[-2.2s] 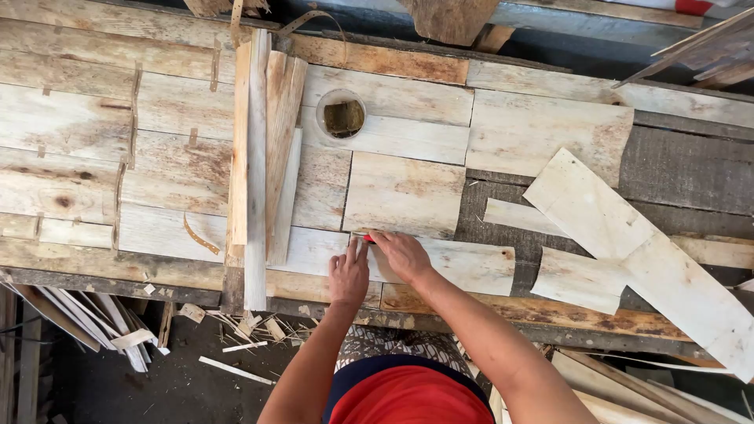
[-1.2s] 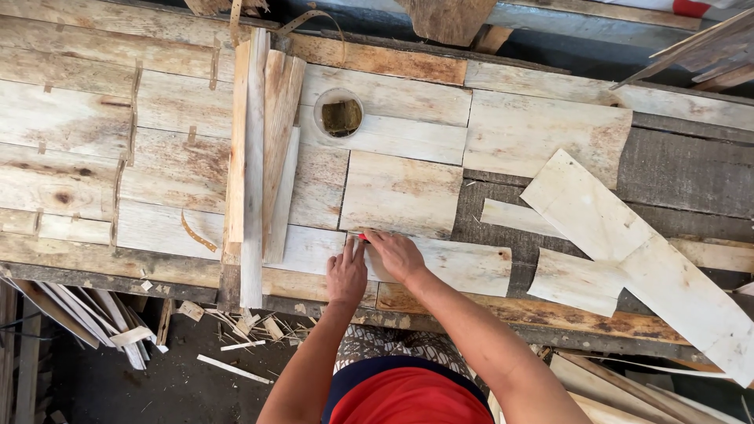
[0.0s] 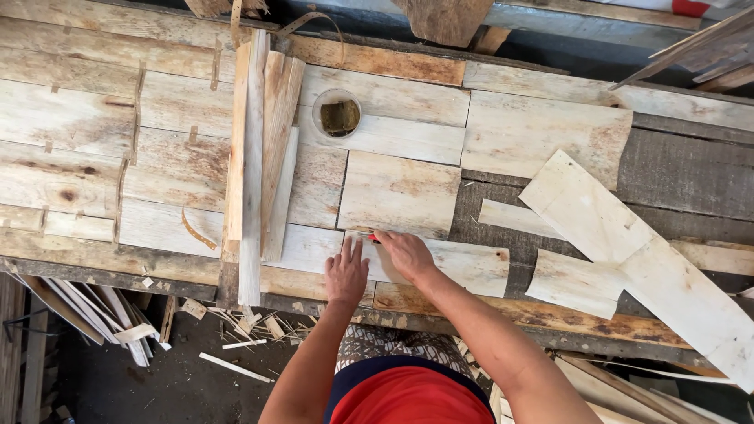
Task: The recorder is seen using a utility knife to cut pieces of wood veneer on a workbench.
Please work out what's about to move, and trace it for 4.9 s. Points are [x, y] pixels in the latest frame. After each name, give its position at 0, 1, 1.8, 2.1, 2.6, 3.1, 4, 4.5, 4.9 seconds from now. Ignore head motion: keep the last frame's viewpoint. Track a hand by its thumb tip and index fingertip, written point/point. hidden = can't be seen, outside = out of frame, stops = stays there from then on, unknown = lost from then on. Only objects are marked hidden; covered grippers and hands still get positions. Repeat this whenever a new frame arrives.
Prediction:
red utility knife: [372, 237] [375, 236] [391, 238] [399, 237] [399, 238] [392, 241] [397, 238] [402, 239] [407, 239]
right hand: [392, 244]/[377, 229] [392, 241]/[380, 229] [413, 242]/[395, 231] [421, 241]/[405, 231] [420, 244]/[403, 233] [412, 246]/[394, 233] [420, 245]/[400, 232] [424, 243]/[407, 232] [430, 244]/[411, 232]

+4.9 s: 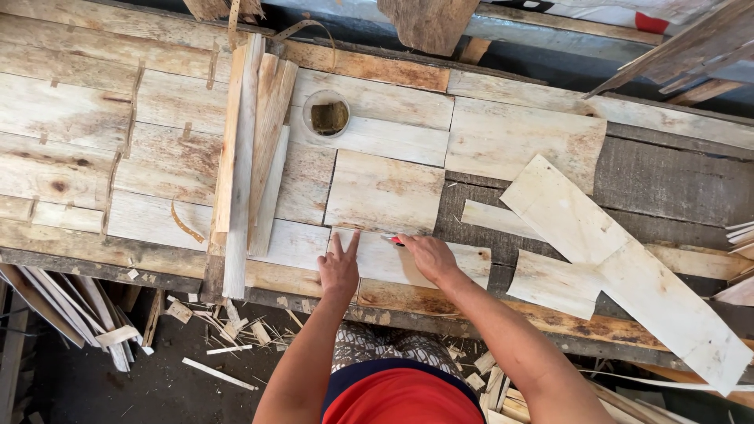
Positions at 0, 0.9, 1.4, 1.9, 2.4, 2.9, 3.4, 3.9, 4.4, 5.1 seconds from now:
red utility knife: [397, 240] [409, 240] [422, 242] [427, 247] [428, 257] [426, 259] [424, 257] [426, 256] [433, 255] [443, 256]
left hand: [345, 266]/[354, 229] [343, 266]/[354, 227] [342, 265]/[353, 227] [353, 260]/[352, 230] [405, 280]/[407, 251] [401, 281]/[404, 249] [400, 280]/[404, 248] [400, 277]/[404, 246] stops
right hand: [419, 245]/[400, 234] [428, 245]/[411, 233] [442, 244]/[427, 235] [445, 249]/[432, 240] [449, 261]/[433, 250] [445, 268]/[429, 253] [446, 264]/[428, 250] [448, 263]/[430, 249] [454, 262]/[437, 248] [461, 263]/[447, 249]

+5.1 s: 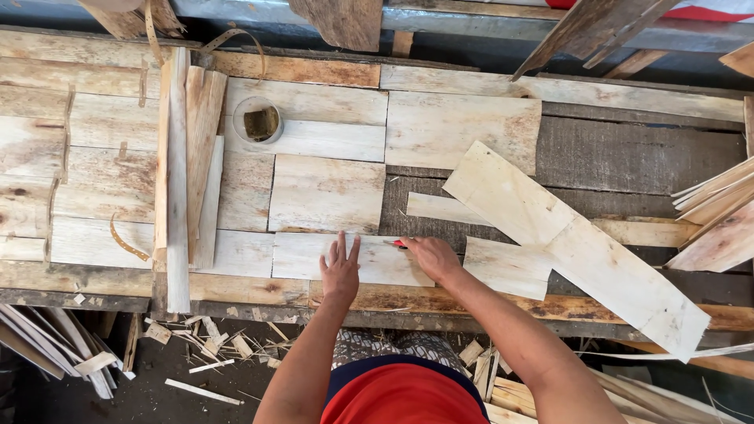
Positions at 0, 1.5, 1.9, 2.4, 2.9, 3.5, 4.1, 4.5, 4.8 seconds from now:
red utility knife: [399, 244] [411, 245] [417, 244] [424, 244] [431, 244] [435, 244] [455, 242] [418, 242] [381, 234]
left hand: [356, 266]/[357, 235] [393, 267]/[376, 236] [393, 266]/[376, 235] [395, 265]/[378, 235] [393, 266]/[377, 235] [393, 265]/[377, 235] [392, 264]/[375, 233] [387, 268]/[365, 235] [383, 269]/[366, 237]
right hand: [417, 248]/[402, 236] [430, 249]/[416, 238] [435, 247]/[422, 237] [444, 247]/[428, 238] [454, 247]/[437, 238] [458, 246]/[442, 238] [465, 241]/[471, 258] [428, 251]/[418, 241] [393, 239]/[382, 231]

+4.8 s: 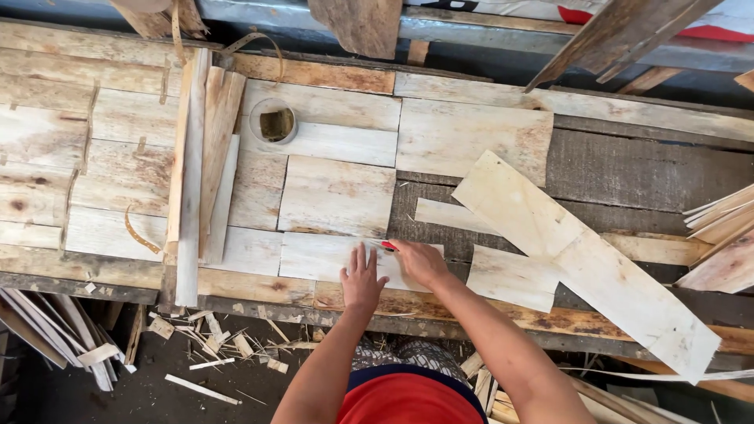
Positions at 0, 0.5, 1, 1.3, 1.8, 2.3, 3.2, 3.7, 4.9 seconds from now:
red utility knife: [388, 245] [384, 247] [383, 246] [386, 246] [394, 246] [414, 247] [442, 254] [444, 254] [413, 256]
right hand: [400, 250]/[389, 241] [399, 250]/[387, 244] [397, 248]/[386, 241] [403, 252]/[390, 244] [402, 248]/[404, 256] [430, 251]/[418, 242] [466, 257]/[449, 250] [469, 258]/[451, 249] [423, 262]/[412, 255]

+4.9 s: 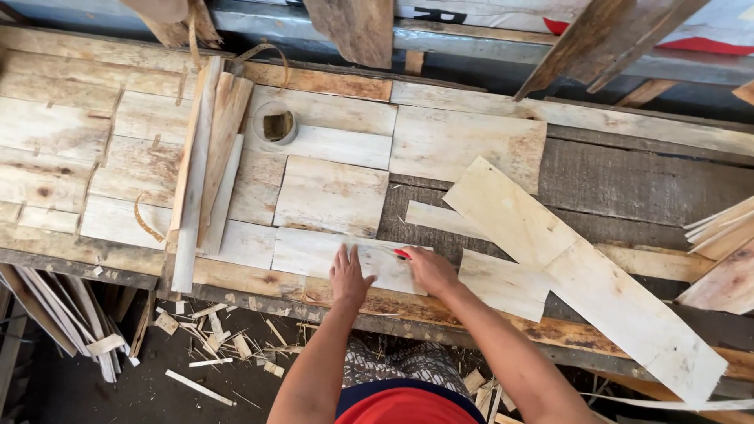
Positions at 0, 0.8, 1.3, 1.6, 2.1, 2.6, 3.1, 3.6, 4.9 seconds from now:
red utility knife: [402, 254] [329, 233] [329, 232] [333, 232] [335, 234] [357, 228] [361, 240] stops
left hand: [375, 279]/[352, 243] [359, 276]/[352, 249] stops
right hand: [412, 260]/[402, 254] [342, 232]/[333, 227] [338, 237]/[329, 229] [342, 236]/[336, 233] [341, 235]/[341, 239] [371, 231]/[356, 223] [373, 238]/[359, 236] stops

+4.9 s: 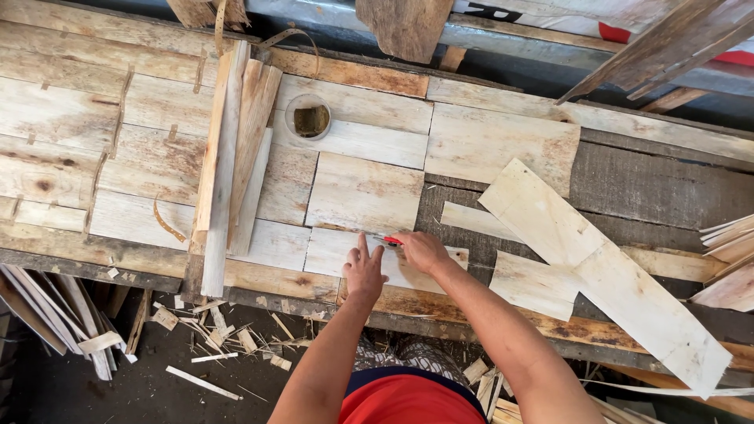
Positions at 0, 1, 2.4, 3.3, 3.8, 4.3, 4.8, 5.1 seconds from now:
red utility knife: [391, 240] [394, 241] [394, 238] [384, 236] [368, 235] [372, 228] [378, 236] [371, 237]
left hand: [385, 281]/[379, 247] [385, 281]/[379, 245] [383, 278]/[378, 245] [383, 280]/[365, 236] [378, 280]/[361, 236] [379, 280]/[358, 241] [379, 280]/[356, 247] [378, 280]/[355, 247]
right hand: [405, 244]/[391, 238] [408, 245]/[393, 237] [410, 241]/[400, 235] [399, 242]/[386, 232] [380, 238]/[369, 231] [383, 231]/[372, 226] [388, 240]/[379, 239] [385, 241]/[373, 235]

